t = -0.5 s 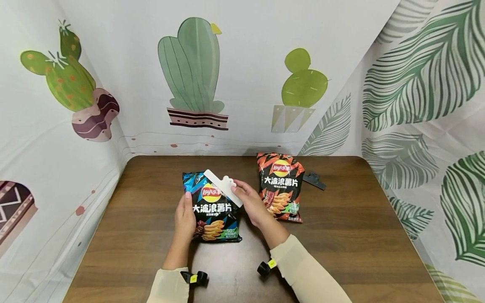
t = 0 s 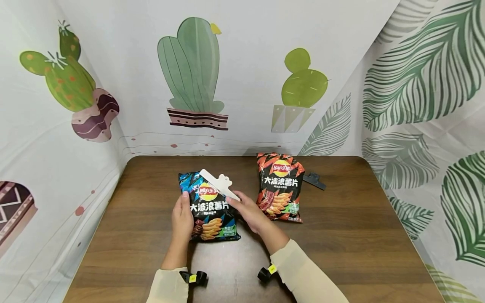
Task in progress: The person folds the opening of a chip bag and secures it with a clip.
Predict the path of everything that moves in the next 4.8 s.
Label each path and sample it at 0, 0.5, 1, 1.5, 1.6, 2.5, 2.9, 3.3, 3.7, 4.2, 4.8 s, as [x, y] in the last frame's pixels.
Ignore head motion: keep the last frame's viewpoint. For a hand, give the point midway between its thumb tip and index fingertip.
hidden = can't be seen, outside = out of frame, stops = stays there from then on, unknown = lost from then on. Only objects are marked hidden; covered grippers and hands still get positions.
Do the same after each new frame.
blue chip bag: [209, 209] [206, 209] [204, 209] [202, 204] [201, 204] [194, 202] [190, 200] stops
white bag clip: [220, 184] [216, 184] [215, 183] [213, 181] [212, 181] [205, 180] [201, 179] stops
left hand: [189, 193] [182, 192] [183, 195] [183, 195] [183, 195] [177, 191] [169, 189] [173, 189] [183, 191] stops
right hand: [228, 197] [224, 205] [220, 205] [221, 201] [220, 201] [209, 202] stops

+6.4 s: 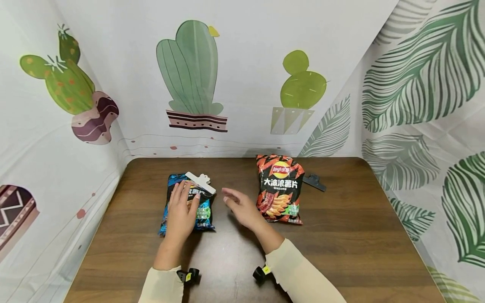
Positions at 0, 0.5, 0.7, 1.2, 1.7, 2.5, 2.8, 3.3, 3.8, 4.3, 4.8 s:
left hand: [195, 188] [207, 188] [212, 189] [222, 191] [233, 194] [238, 195] [241, 195] [245, 197] [247, 197] [252, 200] [253, 201]
right hand: [224, 194] [236, 185] [239, 183] [250, 178] [262, 174] [290, 169] [301, 168] [304, 173] [299, 178] [294, 179] [293, 180]

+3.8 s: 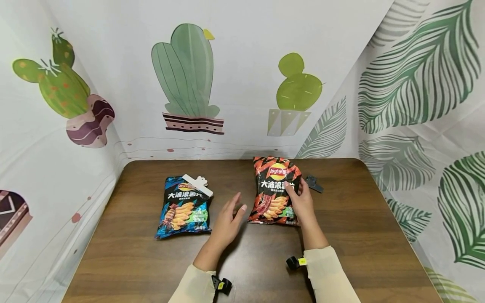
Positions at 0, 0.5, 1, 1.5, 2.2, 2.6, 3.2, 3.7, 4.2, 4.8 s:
red chip bag: [276, 191] [275, 192] [275, 191] [273, 191] [267, 193] [261, 196] [255, 197] [253, 197] [252, 198] [249, 199]
left hand: [244, 199] [249, 202] [250, 204] [251, 203] [249, 200] [245, 197] [240, 196] [238, 195] [235, 196] [234, 194]
right hand: [296, 179] [291, 181] [290, 182] [288, 182] [282, 184] [276, 186] [270, 187] stops

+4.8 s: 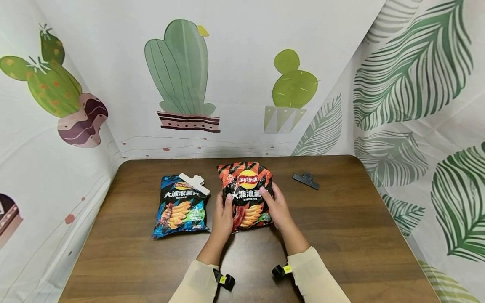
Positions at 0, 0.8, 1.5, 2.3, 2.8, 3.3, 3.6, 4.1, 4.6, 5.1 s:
left hand: [231, 192] [223, 185] [221, 170] [249, 169] stops

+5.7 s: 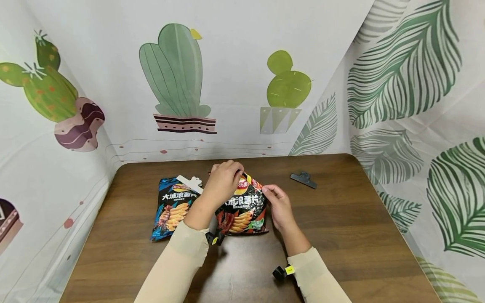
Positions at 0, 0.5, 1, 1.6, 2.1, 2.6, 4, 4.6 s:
right hand: [265, 189] [265, 188] [268, 185] [273, 182] [278, 178] [284, 176] [299, 172] [306, 174]

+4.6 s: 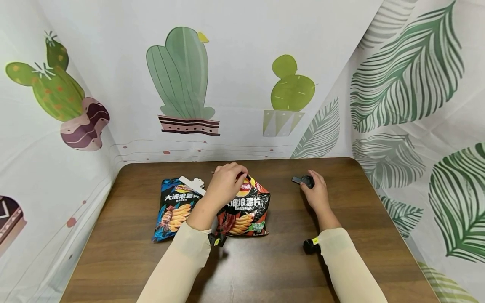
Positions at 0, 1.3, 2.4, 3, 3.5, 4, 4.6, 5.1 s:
black bag clip: [305, 181] [305, 181] [306, 182] [305, 182] [304, 182] [303, 183] [300, 181] [294, 181]
right hand: [308, 177] [310, 180] [311, 180] [311, 181] [309, 180] [306, 181] [303, 179] [298, 180]

